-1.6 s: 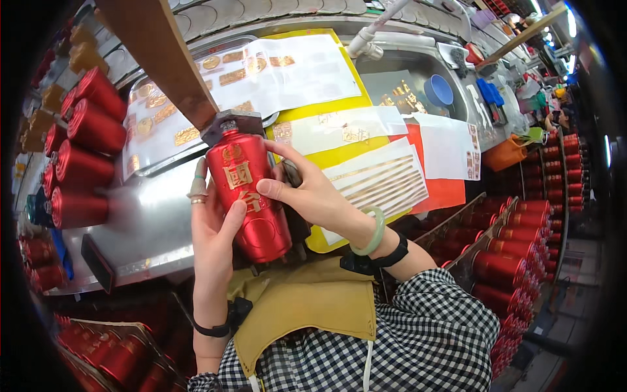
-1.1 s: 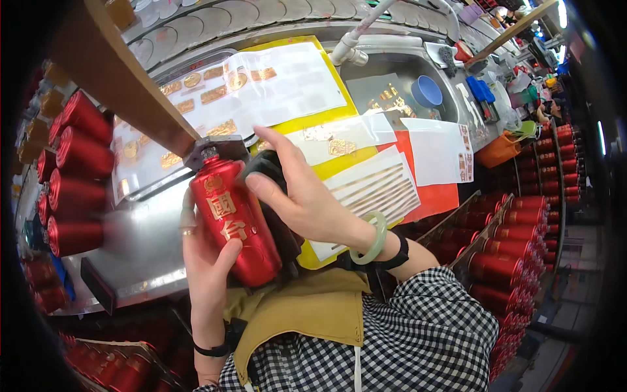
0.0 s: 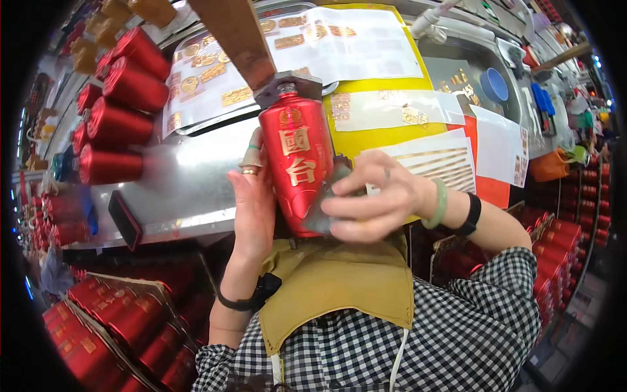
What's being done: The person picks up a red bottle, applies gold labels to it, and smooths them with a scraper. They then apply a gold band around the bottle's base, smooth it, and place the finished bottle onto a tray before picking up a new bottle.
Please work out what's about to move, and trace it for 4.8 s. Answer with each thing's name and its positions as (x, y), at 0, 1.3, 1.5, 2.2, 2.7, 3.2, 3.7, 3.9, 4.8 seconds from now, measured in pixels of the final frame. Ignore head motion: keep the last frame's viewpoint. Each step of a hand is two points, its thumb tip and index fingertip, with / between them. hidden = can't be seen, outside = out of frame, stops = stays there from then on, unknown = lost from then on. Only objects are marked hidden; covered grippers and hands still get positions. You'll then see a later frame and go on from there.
red bottle with gold characters: (300, 162) (301, 161) (297, 165) (298, 165) (302, 161) (282, 159) (276, 162) (277, 164) (272, 173)
dark flat scraper: (328, 201) (344, 63) (301, 88) (304, 150) (310, 146) (412, 143) (440, 108) (434, 111) hidden
left hand: (220, 168)/(264, 127) (328, 184)/(297, 125) (317, 200)/(278, 145) (251, 163)/(259, 129) (241, 160)/(270, 126) (313, 212)/(295, 158) (322, 203)/(293, 145) (310, 182)/(272, 131) (144, 40)/(128, 46)
right hand: (346, 208)/(339, 220) (357, 59)/(343, 35) (323, 83)/(299, 71) (339, 151)/(321, 142) (341, 154)/(325, 150) (390, 152)/(411, 141) (427, 108)/(430, 105) (422, 113)/(425, 111) (420, 136)/(421, 134)

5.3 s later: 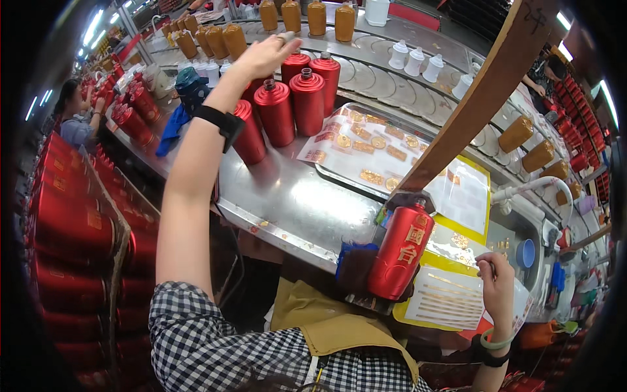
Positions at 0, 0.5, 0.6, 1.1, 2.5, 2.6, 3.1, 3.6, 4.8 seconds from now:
left hand: (296, 51)/(284, 44) (216, 75)/(213, 68) (203, 93)/(204, 88) (271, 179)/(265, 144) (253, 176)/(254, 159) (260, 178)/(256, 156) (264, 182)/(262, 159) (251, 184)/(258, 160) (268, 216)/(289, 191)
right hand: (482, 262)/(481, 261) (505, 253)/(505, 252) (526, 251)/(526, 250) (516, 266)/(514, 261) (508, 253)/(505, 249) (510, 256)/(506, 253) (511, 274)/(506, 273) (514, 248)/(508, 241) (515, 328)/(517, 334)

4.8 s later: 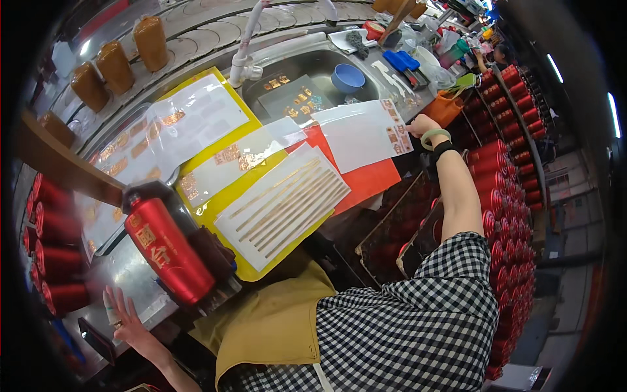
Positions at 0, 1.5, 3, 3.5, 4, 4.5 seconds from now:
red bottle with gold characters: (168, 251) (166, 244) (166, 246) (168, 246) (168, 245) (152, 257)
gold band label with round medallion: (154, 130) (154, 130) (154, 130) (150, 125) (204, 109) (170, 114)
left hand: (111, 333)/(105, 293) (209, 281)/(143, 255) (204, 284)/(140, 258) (204, 285)/(139, 258) (204, 287)/(141, 258) (145, 261)/(81, 217)
right hand: (406, 131)/(414, 134) (165, 218)/(144, 218) (294, 89)/(300, 85) (193, 118)/(172, 115) (238, 98)/(260, 97) (205, 98)/(192, 98)

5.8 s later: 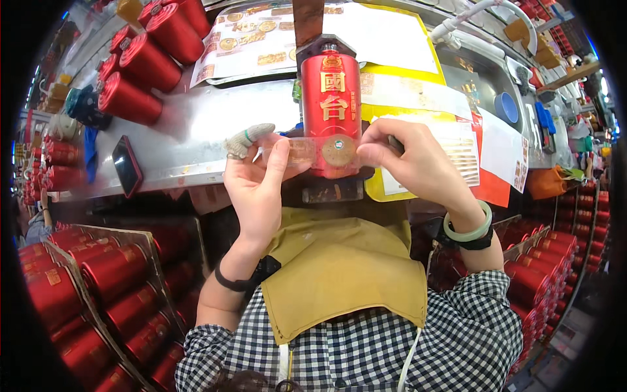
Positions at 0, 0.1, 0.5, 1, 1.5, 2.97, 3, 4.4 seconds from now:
dark flat scraper: (395, 145) (398, 140) (406, 144) (401, 138) (395, 139) (392, 143) (392, 143) (388, 166)
gold band label with round medallion: (338, 150) (337, 142) (334, 137) (331, 137) (326, 137) (327, 132) (327, 132) (301, 137)
left hand: (282, 144)/(273, 126) (286, 142)/(277, 122) (272, 147)/(261, 119) (276, 132)/(280, 112) (314, 152)/(306, 117) (308, 145)/(295, 137) (308, 145)/(295, 137) (315, 149)/(304, 128)
right hand: (363, 152)/(366, 150) (366, 146)/(371, 145) (370, 149)/(377, 153) (369, 139)/(377, 142) (367, 142)/(368, 141) (365, 144)/(367, 145) (365, 143)/(367, 144) (350, 188)/(372, 115)

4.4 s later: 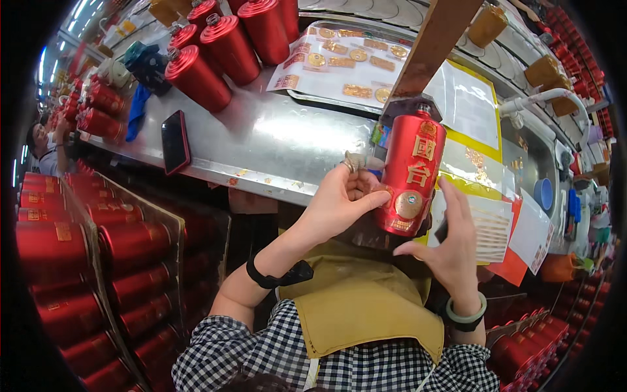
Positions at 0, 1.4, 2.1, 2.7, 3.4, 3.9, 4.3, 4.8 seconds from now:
dark flat scraper: (442, 230) (445, 205) (439, 206) (443, 206) (449, 218) (457, 224) (450, 215) (448, 216)
gold band label with round medallion: (408, 204) (401, 201) (404, 202) (404, 202) (397, 198) stops
left hand: (385, 195)/(378, 170) (372, 184)/(371, 171) (379, 190)/(373, 176) (370, 192)/(361, 160) (373, 226)/(382, 167) (368, 220)/(370, 161) (392, 199)/(382, 139) (399, 198)/(388, 135)
right hand: (402, 238)/(443, 181) (416, 198)/(431, 168) (404, 197)/(427, 165) (408, 203)/(429, 175) (428, 207)/(433, 180) (432, 211)/(430, 197) (428, 204)/(426, 192) (424, 205)/(421, 195)

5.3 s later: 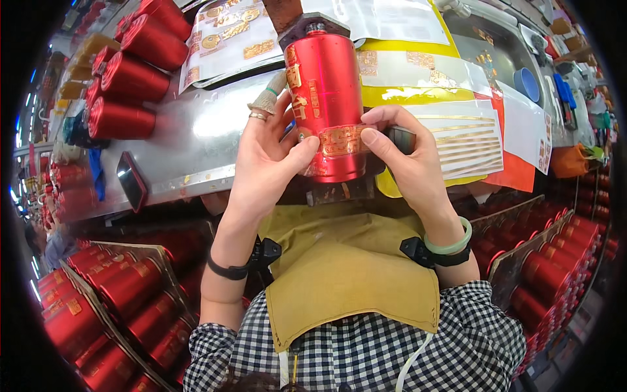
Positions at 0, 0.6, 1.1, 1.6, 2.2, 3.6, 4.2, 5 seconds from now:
dark flat scraper: (401, 140) (400, 139) (380, 138) (401, 137) (359, 194) (395, 149) (395, 147) (393, 144)
gold band label with round medallion: (325, 141) (327, 145) (329, 142) (324, 143) (328, 139) (339, 137) (340, 137) (333, 137)
left hand: (322, 138)/(290, 75) (328, 143)/(291, 79) (328, 139)/(290, 79) (334, 189)/(288, 99) (315, 172)/(307, 160) (326, 161)/(296, 93) (323, 163)/(292, 90) (328, 162)/(292, 89)
right hand: (363, 133)/(363, 123) (366, 134)/(366, 120) (385, 129)/(384, 111) (396, 129)/(393, 112) (346, 171)/(342, 158) (355, 160)/(372, 138) (353, 159)/(369, 139) (354, 149)/(366, 135)

